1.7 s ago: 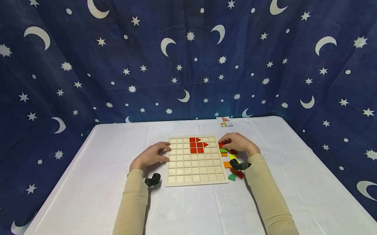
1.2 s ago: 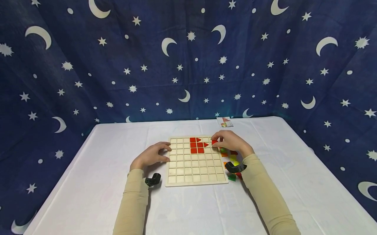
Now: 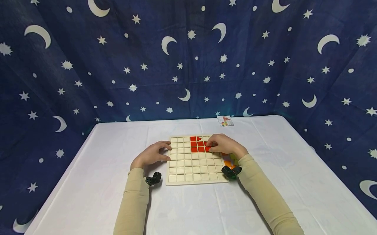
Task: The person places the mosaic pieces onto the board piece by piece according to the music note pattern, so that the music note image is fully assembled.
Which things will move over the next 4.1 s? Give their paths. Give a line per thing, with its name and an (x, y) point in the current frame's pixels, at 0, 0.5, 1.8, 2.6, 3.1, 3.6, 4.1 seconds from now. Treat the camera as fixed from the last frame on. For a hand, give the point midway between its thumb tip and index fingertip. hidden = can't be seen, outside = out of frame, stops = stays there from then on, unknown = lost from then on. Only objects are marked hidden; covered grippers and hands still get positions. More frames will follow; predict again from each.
red pointed tile: hidden hidden hidden hidden (223, 143) (223, 141) (215, 148)
right hand: (209, 150) (213, 144) (221, 146) (222, 145) (223, 144) (224, 144) (217, 149)

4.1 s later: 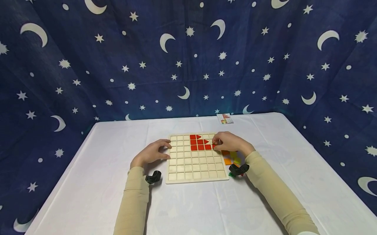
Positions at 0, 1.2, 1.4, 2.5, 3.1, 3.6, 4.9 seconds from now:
orange square tile: (226, 153) (226, 153) (226, 153) (226, 153) (226, 153) hidden (219, 148)
right hand: (216, 147) (224, 142) (234, 145) (235, 152) (230, 151) (227, 153) (220, 150)

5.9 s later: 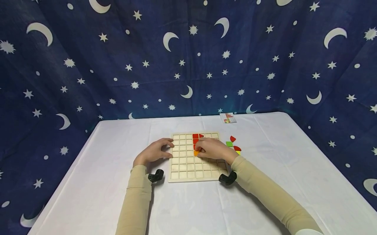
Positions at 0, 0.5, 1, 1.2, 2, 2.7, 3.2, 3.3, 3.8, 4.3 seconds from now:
light green square tile: (229, 144) (229, 144) (229, 144) (229, 144) (230, 147) (228, 146) (210, 154) (208, 155) (200, 159) (198, 160)
right hand: (198, 154) (203, 152) (230, 145) (233, 145) (231, 149) (230, 148) (211, 155) (209, 157) (200, 161) (199, 161)

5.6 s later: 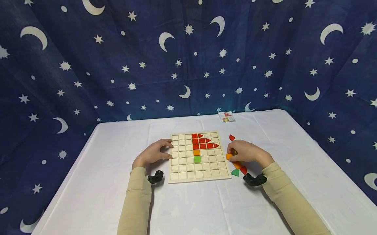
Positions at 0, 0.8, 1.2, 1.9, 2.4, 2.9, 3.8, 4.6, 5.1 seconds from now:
orange square tile: (229, 157) (226, 152) (204, 164) (197, 166) stops
red quarter-circle tile: (232, 137) (232, 137) (232, 137) (232, 137) (232, 137) (232, 137) (228, 139) (216, 148) (200, 173)
right hand: (231, 159) (227, 154) (206, 165) (199, 168) (205, 162) (237, 139) (231, 140) (218, 151) (203, 176)

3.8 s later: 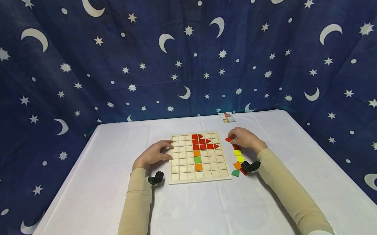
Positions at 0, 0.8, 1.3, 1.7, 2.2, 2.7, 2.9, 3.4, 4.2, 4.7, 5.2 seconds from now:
red quarter-circle tile: (229, 140) (216, 148) (201, 173) stops
right hand: (231, 141) (218, 151) (204, 176) (202, 177) (203, 176) (202, 176) (202, 176) (214, 149) (236, 137) (237, 141) (236, 144)

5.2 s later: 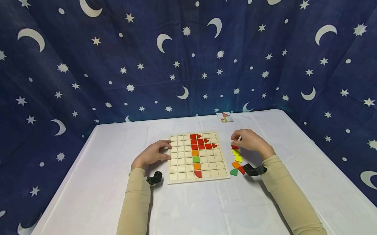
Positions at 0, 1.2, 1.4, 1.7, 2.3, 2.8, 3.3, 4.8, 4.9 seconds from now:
right hand: (234, 144) (239, 154) stops

